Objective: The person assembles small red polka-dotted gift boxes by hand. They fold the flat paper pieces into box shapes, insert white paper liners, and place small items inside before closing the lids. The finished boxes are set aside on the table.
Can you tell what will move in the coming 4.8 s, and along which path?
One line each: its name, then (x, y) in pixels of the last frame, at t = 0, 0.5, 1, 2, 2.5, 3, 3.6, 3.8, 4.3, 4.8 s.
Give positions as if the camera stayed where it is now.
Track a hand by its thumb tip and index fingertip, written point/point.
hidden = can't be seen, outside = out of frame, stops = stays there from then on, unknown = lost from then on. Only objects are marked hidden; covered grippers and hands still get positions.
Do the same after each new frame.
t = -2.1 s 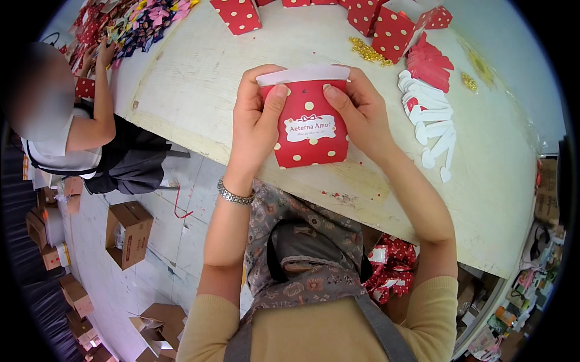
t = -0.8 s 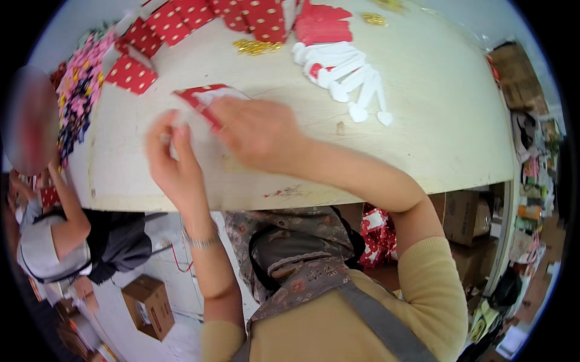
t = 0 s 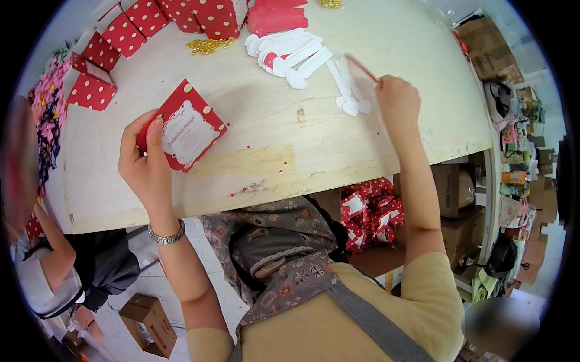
red polka-dot gift box: (184, 127) (174, 136) (177, 137) (168, 134) (170, 136) (165, 134) (156, 141) (153, 139) (155, 133) (160, 139)
red and white heart-ended paper strip: (362, 70) (137, 110) (151, 127) (171, 122) (167, 113) (180, 145) (127, 127) (142, 131) (143, 152) (161, 167)
gold split pin: hidden hidden (228, 41) (191, 96) (172, 136) (165, 133) (159, 133) (160, 133) (159, 138) (164, 146)
left hand: (155, 122)/(152, 114) (151, 124)/(150, 114) (163, 137)/(155, 131) (170, 138)/(159, 126) (179, 143)/(160, 145) (171, 149)/(160, 141) (133, 140)/(142, 130) (140, 145)/(139, 125) (145, 152)/(141, 145) (164, 165)/(150, 146)
right hand: (379, 86)/(384, 87) (171, 114)/(175, 110) (229, 51)/(231, 46) (181, 136)/(172, 128) (190, 137)/(174, 128) (178, 136)/(174, 119) (177, 139)/(180, 130) (176, 142)/(176, 132) (175, 144)/(176, 133) (181, 150)/(176, 141)

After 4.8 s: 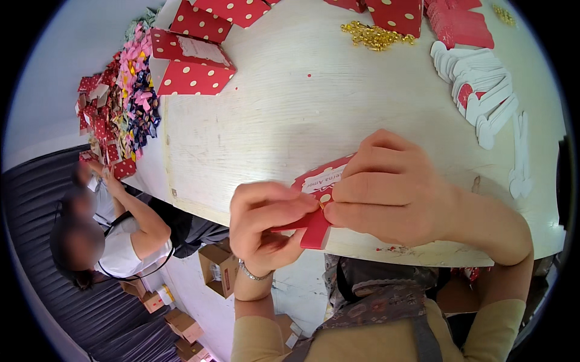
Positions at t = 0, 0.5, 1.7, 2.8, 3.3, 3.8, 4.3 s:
red polka-dot gift box: (317, 190) (319, 197) (337, 214) hidden hidden hidden hidden
red polka-dot gift box: hidden (166, 176) (166, 176) (317, 141) (340, 155) (355, 160) (357, 159)
red and white heart-ended paper strip: (315, 233) (326, 230) (331, 200) hidden hidden hidden hidden
left hand: (315, 217)/(303, 203) (325, 214)/(322, 191) (330, 201)/(326, 197) (313, 238)/(237, 229) (302, 231)/(276, 193) (299, 225)/(297, 183) (298, 172)/(313, 177)
right hand: (346, 216)/(343, 209) (344, 211)/(340, 208) (346, 198)/(348, 194) (347, 205)/(365, 181) (363, 214)/(385, 178) (366, 222)/(387, 174) (368, 169)/(377, 160)

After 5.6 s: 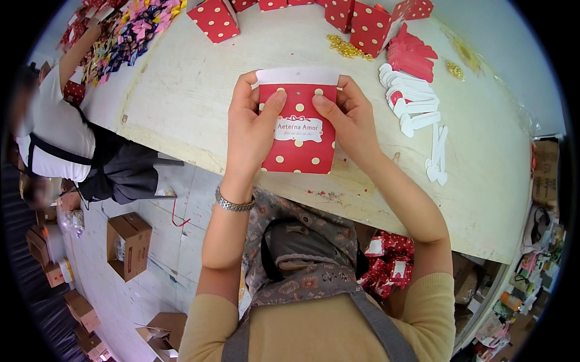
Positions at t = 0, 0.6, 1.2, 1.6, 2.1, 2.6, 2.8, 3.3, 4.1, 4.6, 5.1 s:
red polka-dot gift box: (299, 122) (300, 137) (291, 136) (297, 102) (284, 117) (298, 116) (294, 114) (294, 122) (294, 111) (305, 102) (301, 97)
red and white heart-ended paper strip: hidden hidden hidden hidden (440, 150) (301, 72) (287, 84) (270, 95) (292, 91) (314, 141) (289, 131)
gold split pin: hidden hidden hidden hidden hidden hidden hidden (347, 58) (298, 110) (298, 113) (300, 120)
left hand: (283, 90)/(274, 74) (273, 100)/(279, 92) (272, 104)/(270, 99) (299, 111)/(288, 96) (275, 103)/(273, 91) (284, 98)/(287, 87) (291, 111)/(287, 99) (283, 109)/(276, 99) (288, 107)/(286, 94) (292, 124)/(291, 119) (297, 132)/(285, 122)
right hand: (317, 96)/(316, 82) (321, 107)/(310, 104) (323, 113)/(314, 106) (292, 151)/(290, 140) (437, 173)/(441, 173) (316, 109)/(311, 111) (304, 113)/(306, 118) (353, 61)/(355, 60) (306, 114)/(308, 107) (313, 129)/(313, 119) (316, 130)/(312, 116)

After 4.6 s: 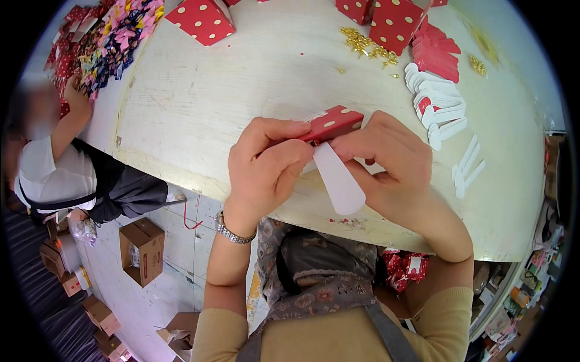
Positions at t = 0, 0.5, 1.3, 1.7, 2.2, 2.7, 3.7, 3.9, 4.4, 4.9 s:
red polka-dot gift box: (324, 127) (324, 128) (312, 143) (302, 133) (304, 125) (306, 125) (296, 138) (292, 140) (297, 163) (316, 159)
red and white heart-ended paper strip: (337, 176) (306, 163) (284, 106) (284, 145) (283, 146) (281, 142) (288, 172) (288, 173) (288, 166) (301, 151)
gold split pin: (317, 143) (319, 152) hidden hidden (303, 138) (301, 140) (302, 147) (302, 149) hidden hidden
left hand: (309, 150)/(308, 148) (315, 159)/(300, 151) (284, 120)/(287, 119) (282, 138)/(276, 127) (286, 147)/(273, 132) (279, 138)/(266, 126) (299, 171)/(296, 138) (301, 174)/(297, 145) (305, 175)/(282, 158) (309, 162)/(296, 153)
right hand: (335, 161)/(337, 154) (338, 161)/(335, 150) (318, 152)/(331, 137) (320, 160)/(327, 147) (317, 162)/(327, 142) (313, 161)/(327, 144) (318, 165)/(319, 155) (320, 165)/(322, 156) (315, 166)/(310, 145) (322, 160)/(307, 135)

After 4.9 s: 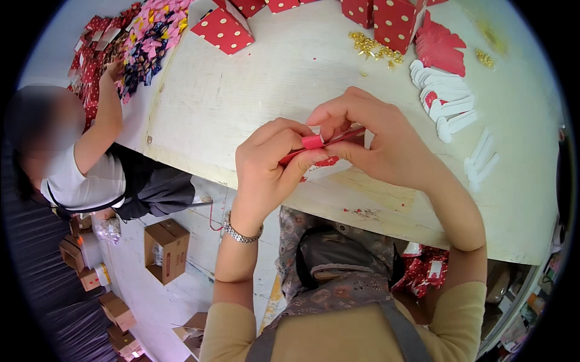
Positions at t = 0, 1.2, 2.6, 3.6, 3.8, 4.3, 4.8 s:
red polka-dot gift box: (222, 27) (216, 25) (350, 119) (332, 127) (326, 127) (318, 118) (326, 112)
yellow and blue wrapped snack: hidden hidden (368, 137) (330, 125) (324, 114) hidden hidden
left hand: (321, 153)/(309, 145) (225, 36)/(214, 32) (359, 156)/(303, 108) (306, 145)/(278, 118) (284, 128)/(286, 109) (278, 123)/(287, 119) (288, 96)/(300, 102)
right hand: (332, 149)/(315, 126) (424, 232)/(421, 212) (392, 122)/(388, 118) (355, 163)/(374, 114) (345, 140)/(359, 108) (334, 129)/(349, 105) (346, 103)/(352, 93)

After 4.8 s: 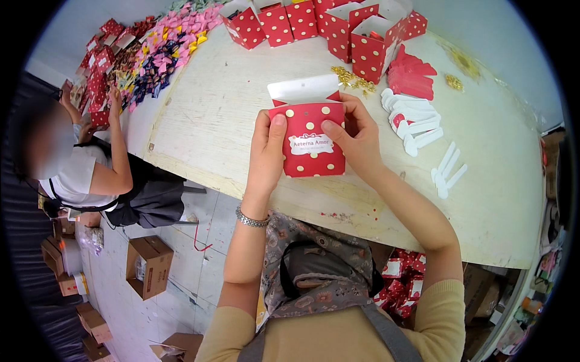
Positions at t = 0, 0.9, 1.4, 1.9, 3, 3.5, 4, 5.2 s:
red polka-dot gift box: (309, 131) (309, 151) (311, 156) (313, 165) (300, 143) (302, 143) (298, 142) (304, 128)
red and white heart-ended paper strip: hidden hidden hidden hidden (455, 174) (418, 128) (285, 118) (303, 150)
left hand: (280, 114)/(288, 121) (291, 121)/(286, 112) (283, 126)/(284, 117) (291, 129)/(295, 137) (284, 128)/(281, 125) (290, 133)/(285, 125) (291, 139)/(284, 129) (298, 145)/(292, 134)
right hand: (324, 122)/(330, 114) (324, 122)/(331, 128) (327, 123)/(320, 115) (332, 138)/(319, 140) (438, 185)/(446, 179) (414, 154)/(409, 149) (306, 144)/(305, 151) (315, 152)/(310, 141)

